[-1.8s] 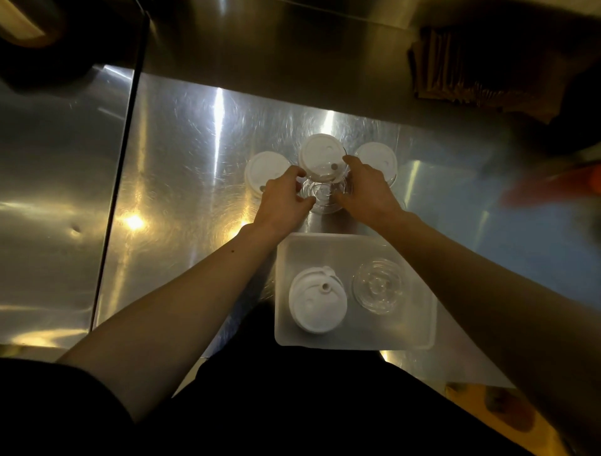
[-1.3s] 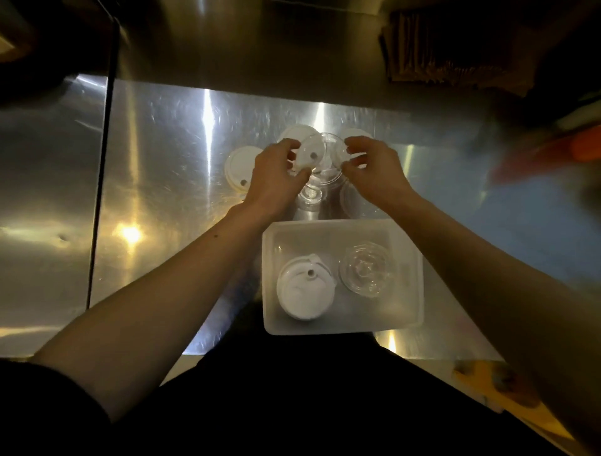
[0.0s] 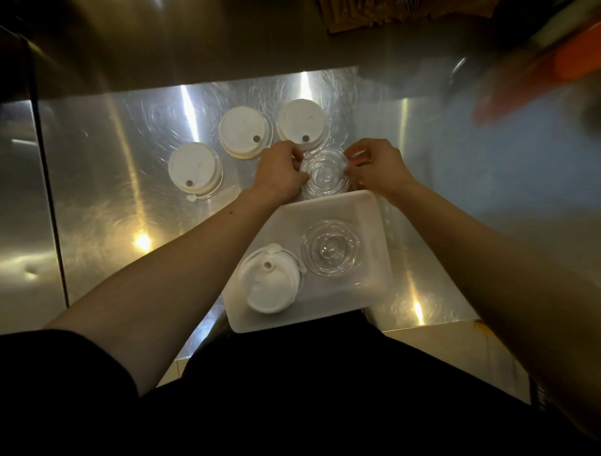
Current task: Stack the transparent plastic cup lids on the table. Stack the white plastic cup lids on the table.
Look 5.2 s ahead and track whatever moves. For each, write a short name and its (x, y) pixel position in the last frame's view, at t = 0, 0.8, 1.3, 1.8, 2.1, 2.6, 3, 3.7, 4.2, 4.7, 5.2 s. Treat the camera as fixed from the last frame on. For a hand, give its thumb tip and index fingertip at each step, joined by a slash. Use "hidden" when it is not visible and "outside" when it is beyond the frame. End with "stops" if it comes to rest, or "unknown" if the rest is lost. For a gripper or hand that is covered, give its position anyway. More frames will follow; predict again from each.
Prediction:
transparent plastic cup lid: (326, 172) (350, 152) (380, 161) (377, 169) (371, 171) stops
transparent plastic cup lid: (326, 176) (349, 155) (377, 164) (374, 171) hidden hidden hidden hidden hidden hidden hidden
white plastic cup lid: (301, 122) (301, 122) (301, 122) (301, 122) (301, 122) (301, 122) (309, 121) (297, 118) (248, 114) (242, 127) (242, 131)
left hand: (305, 176)/(300, 160) (334, 155)/(328, 130) (358, 163)/(355, 148) (355, 168)/(350, 151) (342, 149)/(332, 135) (308, 135)/(288, 107) (307, 140)/(290, 114) (283, 134)/(263, 115) (243, 138)/(227, 125) (243, 151)/(230, 145) (246, 152)/(227, 145)
right hand: (347, 175)/(346, 158) (373, 154)/(378, 136) (404, 158)/(404, 147) (405, 167)/(400, 155) (398, 153)/(402, 136) (340, 125)/(348, 101) (329, 131)/(335, 103) (320, 125)/(324, 99) (271, 115)/(264, 94) (261, 118)/(250, 106) (256, 126)/(251, 108)

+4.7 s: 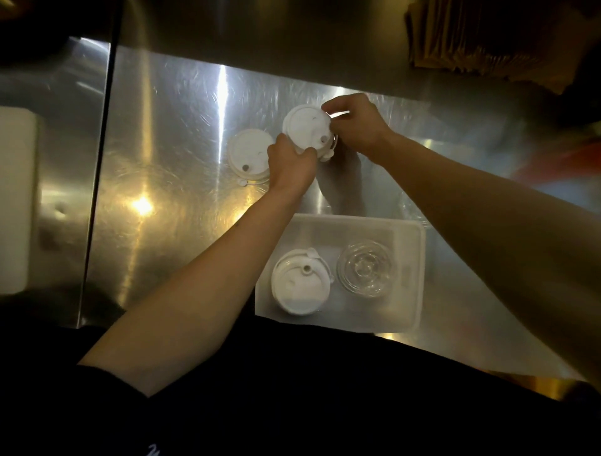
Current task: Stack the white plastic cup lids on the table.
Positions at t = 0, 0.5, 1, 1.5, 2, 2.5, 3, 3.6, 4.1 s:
white plastic cup lid: (308, 129) (307, 132) (311, 136) (314, 141) (323, 146) (305, 147) (270, 149) (246, 131) (247, 144)
white plastic cup lid: hidden hidden hidden hidden (323, 156) (307, 155) (275, 156) (250, 142) (252, 153)
left hand: (308, 152)/(293, 142) (310, 154)/(291, 141) (305, 155)/(291, 139) (302, 155)/(291, 145) (302, 158)/(296, 142) (278, 158)/(268, 141) (245, 158)/(236, 141) (218, 133)/(217, 120) (221, 143)/(219, 130)
right hand: (332, 126)/(324, 111) (325, 132)/(324, 114) (322, 143)/(331, 119) (323, 148)/(337, 129) (343, 151)/(343, 138) (322, 151)/(329, 133) (291, 152)/(299, 134) (261, 138)/(276, 126) (260, 151)/(274, 141)

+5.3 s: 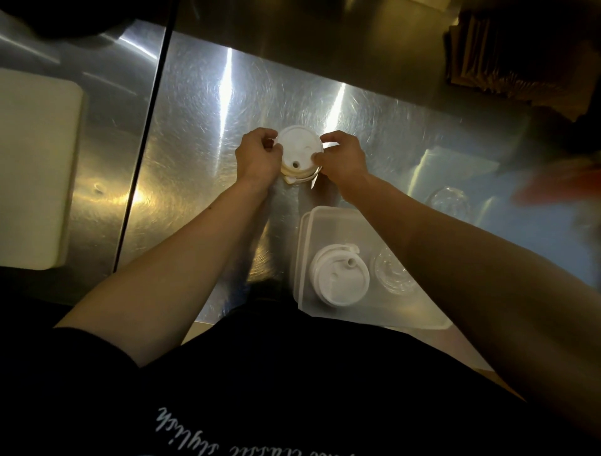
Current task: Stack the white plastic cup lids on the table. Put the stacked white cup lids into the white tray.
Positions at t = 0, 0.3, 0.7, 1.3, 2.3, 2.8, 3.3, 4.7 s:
white plastic cup lid: (299, 148) (307, 150) (308, 151) (308, 153) (320, 140) (346, 152) (360, 230) (349, 279)
white plastic cup lid: (298, 163) (307, 161) (308, 162) (308, 163) (319, 151) (346, 166) (360, 245) (348, 291)
left hand: (278, 147)/(274, 134) (290, 154)/(281, 137) (289, 150)/(279, 138) (288, 152)/(292, 152) (302, 142)/(294, 134) (322, 158)/(318, 146) (336, 232)/(334, 205) (332, 277)/(329, 250)
right hand: (315, 158)/(321, 142) (322, 156)/(330, 137) (322, 156)/(330, 141) (322, 160)/(328, 152) (338, 143)/(341, 137) (371, 156)/(375, 145) (387, 233)/(391, 216) (368, 282)/(371, 266)

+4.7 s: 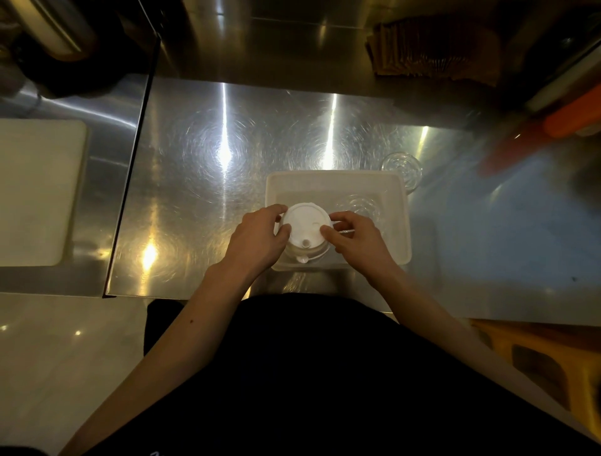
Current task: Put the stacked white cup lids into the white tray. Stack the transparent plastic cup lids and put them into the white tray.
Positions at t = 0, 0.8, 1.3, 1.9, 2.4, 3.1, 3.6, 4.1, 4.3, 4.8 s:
transparent plastic cup lid: (401, 172) (401, 172) (401, 172) (401, 172) (401, 172) (397, 177) (397, 176) (405, 150) (405, 145) (385, 158)
left hand: (288, 223)/(286, 205) (297, 204)/(295, 189) (335, 170)/(332, 155) (398, 142)/(392, 122) (402, 162)/(390, 148) (387, 161)/(384, 165) (386, 160)/(385, 157) (398, 136)/(395, 125) (398, 131)/(395, 120) (376, 145)/(372, 133)
right hand: (322, 224)/(327, 216) (332, 215)/(338, 201) (376, 174)/(379, 159) (421, 158)/(433, 142) (420, 174)/(430, 164) (415, 179)/(419, 176) (419, 180)/(420, 172) (434, 155)/(431, 150) (437, 149)/(434, 143) (420, 161)/(420, 153)

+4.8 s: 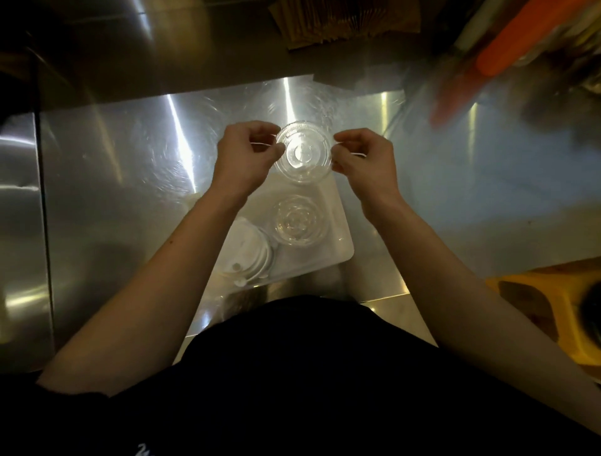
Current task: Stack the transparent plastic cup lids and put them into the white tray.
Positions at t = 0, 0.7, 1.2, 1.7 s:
transparent plastic cup lid: (303, 151) (297, 212) (299, 217) (300, 217)
left hand: (284, 144)/(279, 130) (273, 200)/(278, 182) (278, 211)/(284, 192) (280, 216)/(284, 193)
right hand: (336, 150)/(336, 140) (327, 215)/(323, 206) (310, 236)/(315, 213) (307, 234)/(316, 210)

